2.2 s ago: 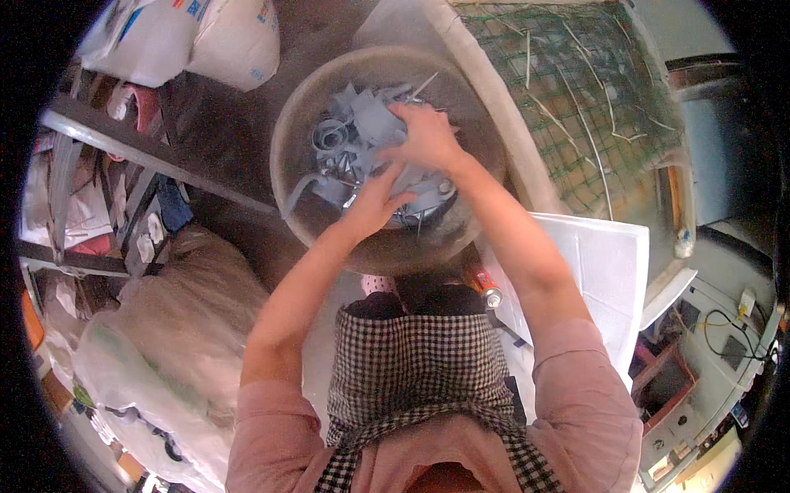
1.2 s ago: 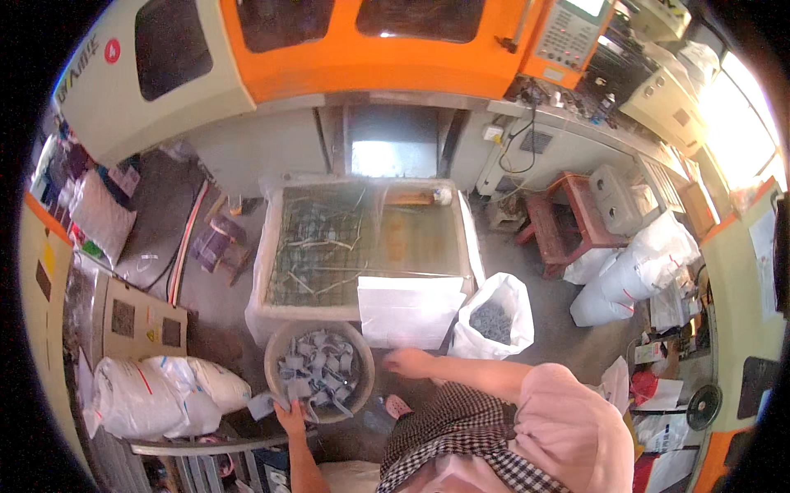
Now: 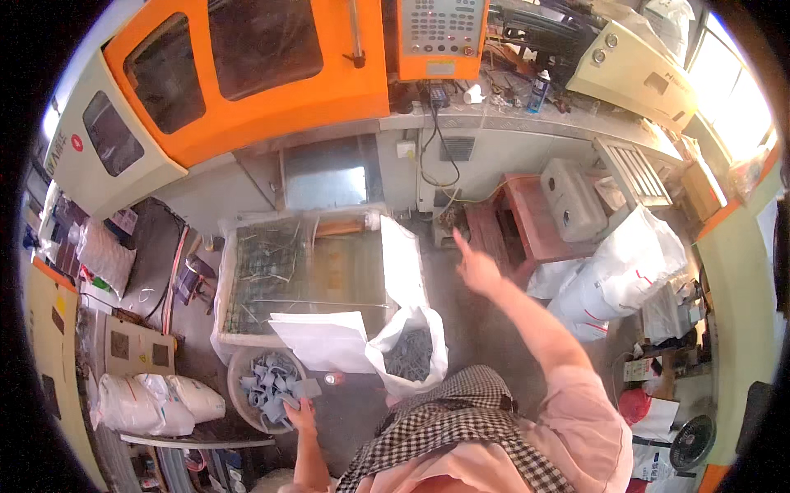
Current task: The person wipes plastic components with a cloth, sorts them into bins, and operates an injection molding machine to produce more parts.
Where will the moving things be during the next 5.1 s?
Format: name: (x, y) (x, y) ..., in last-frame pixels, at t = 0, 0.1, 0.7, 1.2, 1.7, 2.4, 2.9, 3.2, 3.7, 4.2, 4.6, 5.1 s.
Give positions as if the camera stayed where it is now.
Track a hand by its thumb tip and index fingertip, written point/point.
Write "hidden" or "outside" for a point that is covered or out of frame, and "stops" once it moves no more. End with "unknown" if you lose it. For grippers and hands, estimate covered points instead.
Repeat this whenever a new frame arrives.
grey plastic part with curved strap: (307, 389) (304, 389) (343, 431) (332, 359) (362, 396) outside outside outside outside outside outside (392, 474)
grey plastic part with curved strap: (281, 405) (281, 404) (339, 457) (326, 327) (343, 355) (391, 458) (395, 466) (365, 442) (381, 453) (375, 471) (371, 472) (380, 438)
left hand: (300, 397)/(287, 395) (300, 396)/(288, 394) (338, 435)/(340, 433) (338, 354)/(335, 351) (367, 368)/(348, 371) (409, 469)/(389, 478) (421, 465)/(409, 481) (431, 445)/(418, 467) (415, 451)/(402, 471) (414, 458)/(405, 474) (412, 468)/(403, 484) (401, 440)/(397, 449)
right hand: (457, 280)/(456, 243) (457, 247)/(455, 207) (404, 43)/(410, 19) (363, 106)/(355, 92) (405, 354)/(385, 356) (458, 428)/(422, 445) (454, 438)/(436, 444) (455, 428)/(431, 425) (458, 426)/(433, 421) (438, 406)/(394, 424) (431, 399)/(396, 409) (426, 404)/(413, 409)

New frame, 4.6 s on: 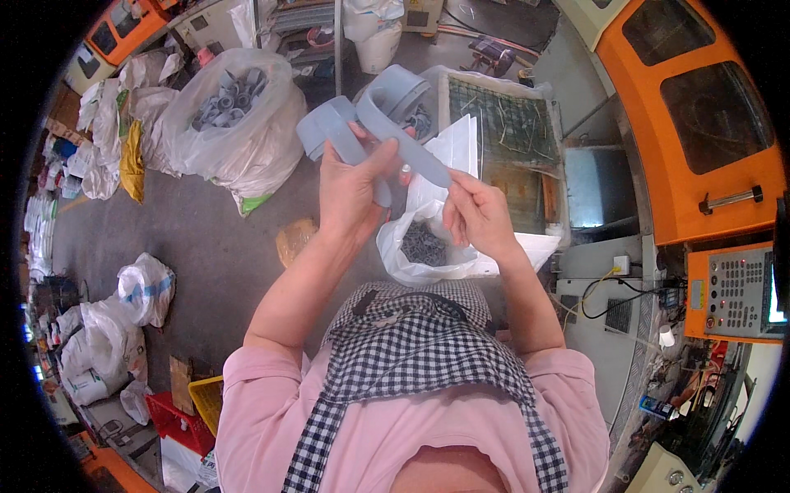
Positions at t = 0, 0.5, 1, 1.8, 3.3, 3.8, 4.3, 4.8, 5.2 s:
grey plastic part with curved strap: (336, 131) (345, 164) (298, 272) (236, 131) hidden hidden hidden hidden hidden
grey plastic part with curved strap: (389, 111) (389, 160) (380, 137) hidden hidden hidden hidden hidden hidden
long metal rod: hidden hidden hidden hidden (503, 169) (521, 161) (533, 163) (530, 171) (554, 204)
orange sliding machine door: (686, 123) (686, 123) (686, 123) (686, 123) (686, 123) (686, 123) (686, 123) (714, 132) (706, 118)
left hand: (391, 142)/(370, 132) (383, 179)/(371, 176) (309, 278)/(312, 293) (226, 136)/(234, 141) (470, 236)/(466, 233) (477, 219)/(479, 211) (455, 224)/(450, 222) (454, 242)/(446, 228) (450, 245)/(444, 247)
right hand: (447, 196)/(437, 164) (418, 211)/(411, 201) (394, 138)/(391, 136) (477, 268)/(475, 270) (524, 335)/(523, 334) (537, 311)/(538, 308) (691, 228)/(706, 228) (717, 188)/(731, 198) (712, 168)/(726, 174)

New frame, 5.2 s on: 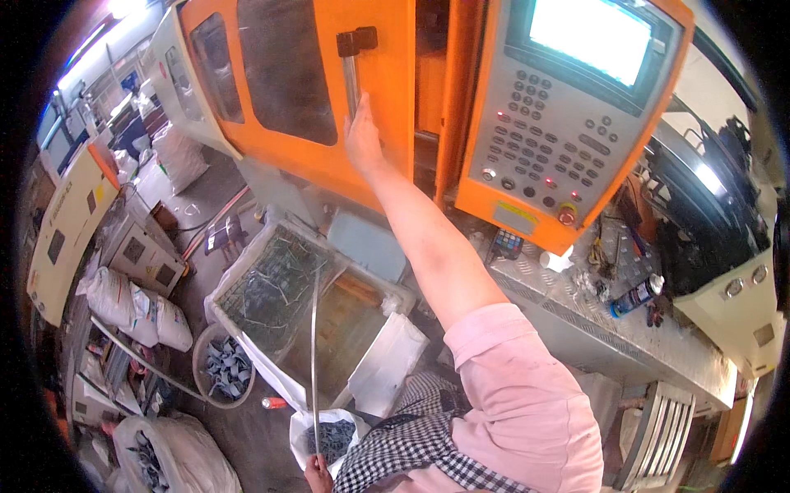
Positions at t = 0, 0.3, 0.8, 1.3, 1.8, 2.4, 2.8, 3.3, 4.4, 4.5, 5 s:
long metal rod: (315, 364) (346, 339) (355, 324) (358, 248) (347, 201) (326, 199) (330, 240) (350, 315) (295, 394) (291, 390) (282, 406)
orange sliding machine door: (296, 89) (288, 94) (295, 125) (296, 137) (294, 141) (294, 135) (307, 160) (312, 163) (254, 85) stops
left hand: (315, 457)/(315, 459) (331, 470)/(335, 476) (339, 477)/(339, 477) (362, 334)/(360, 329) (339, 238)/(336, 237) (315, 254)/(308, 243) (322, 319)/(315, 309) (353, 458)/(347, 452) (315, 450)/(316, 455) (316, 445)/(318, 450) (324, 437)/(327, 442)
right hand: (346, 119)/(365, 91) (318, 116)/(336, 89) (290, 110)/(310, 85) (279, 106)/(296, 82) (277, 107)/(293, 83) (277, 109)/(292, 85) (280, 105)/(295, 81) (281, 106)/(296, 80) (474, 177)/(496, 133) (486, 183)/(502, 141) (404, 182)/(411, 138)

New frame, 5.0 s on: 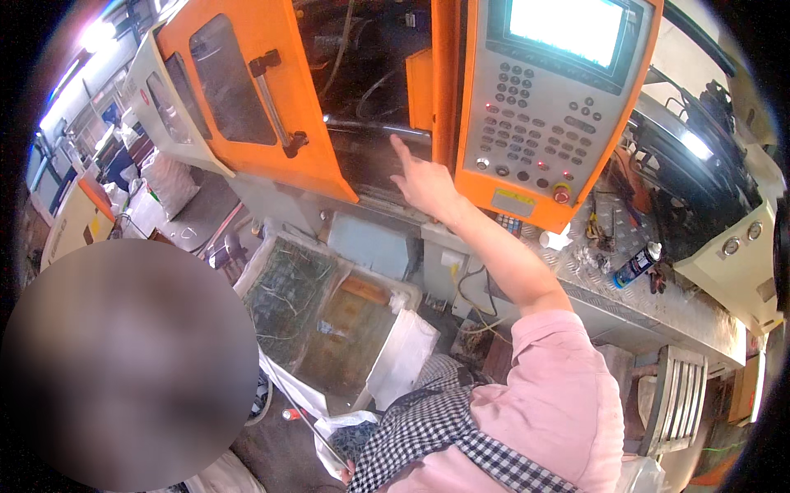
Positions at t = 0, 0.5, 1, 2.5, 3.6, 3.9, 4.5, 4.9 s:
long metal rod: (302, 415) (311, 384) (330, 382) (330, 374) stops
orange sliding machine door: (247, 99) (247, 99) (247, 99) (247, 99) (289, 79) (290, 77) (282, 79) (274, 75)
left hand: (347, 440)/(351, 446) (345, 421)/(346, 427) (381, 413)/(381, 417) (289, 205)/(265, 199) (316, 129)/(313, 138) (322, 131)/(319, 140) (312, 127)/(310, 135) (310, 127)/(309, 141)
right hand: (397, 181)/(399, 138) (470, 257)/(463, 233) (476, 343)/(470, 335) (421, 281)/(411, 260) (338, 74)/(336, 72) (336, 70)/(335, 71) (338, 59)/(340, 54) (360, 117)/(366, 96)

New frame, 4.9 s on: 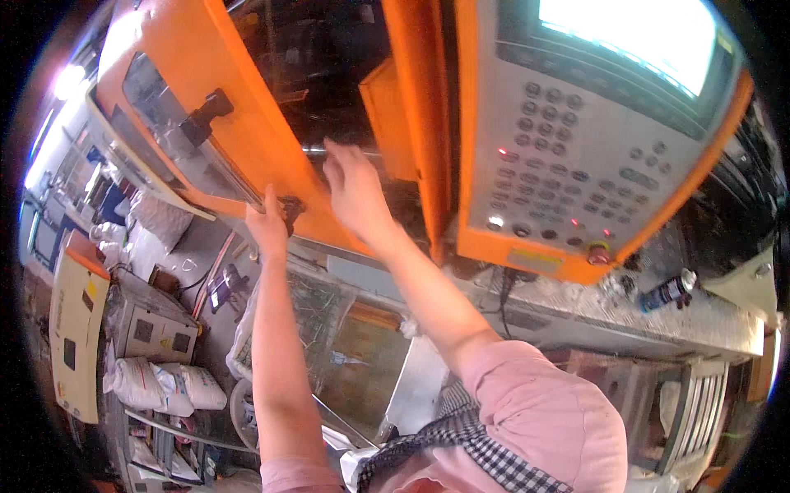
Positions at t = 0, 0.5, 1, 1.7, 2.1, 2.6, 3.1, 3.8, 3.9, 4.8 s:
orange sliding machine door: (197, 136) (205, 131) (217, 112) (232, 126) (224, 133) stops
left hand: (269, 182)/(274, 199) (298, 179)/(299, 186) (328, 182)/(330, 191) (367, 188)/(363, 195) (367, 189)/(365, 196) (364, 188)/(361, 197) (364, 188)/(363, 198) (365, 189)/(362, 201) stops
right hand: (330, 165)/(332, 132) (504, 208)/(541, 157) (475, 335)/(479, 292) (551, 193)/(591, 120) (545, 158)/(574, 81) (545, 154)/(570, 74) (536, 155)/(541, 69) (531, 139)/(532, 54) stops

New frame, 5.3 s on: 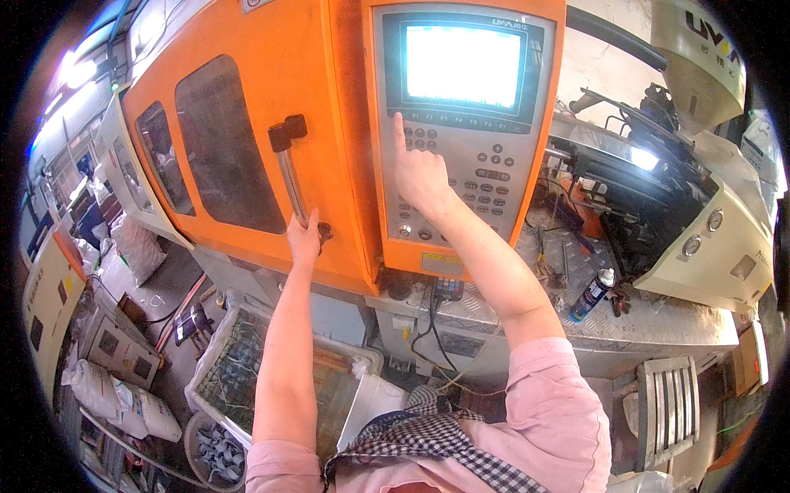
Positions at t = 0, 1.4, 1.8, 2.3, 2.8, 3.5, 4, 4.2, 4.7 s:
right hand: (411, 169)/(407, 117) (420, 174)/(433, 121) (416, 174)/(425, 122) (416, 182)/(427, 131) (444, 207)/(459, 153) (480, 213)/(508, 162) (488, 211)/(514, 162) (486, 210)/(512, 161) (481, 214)/(505, 163)

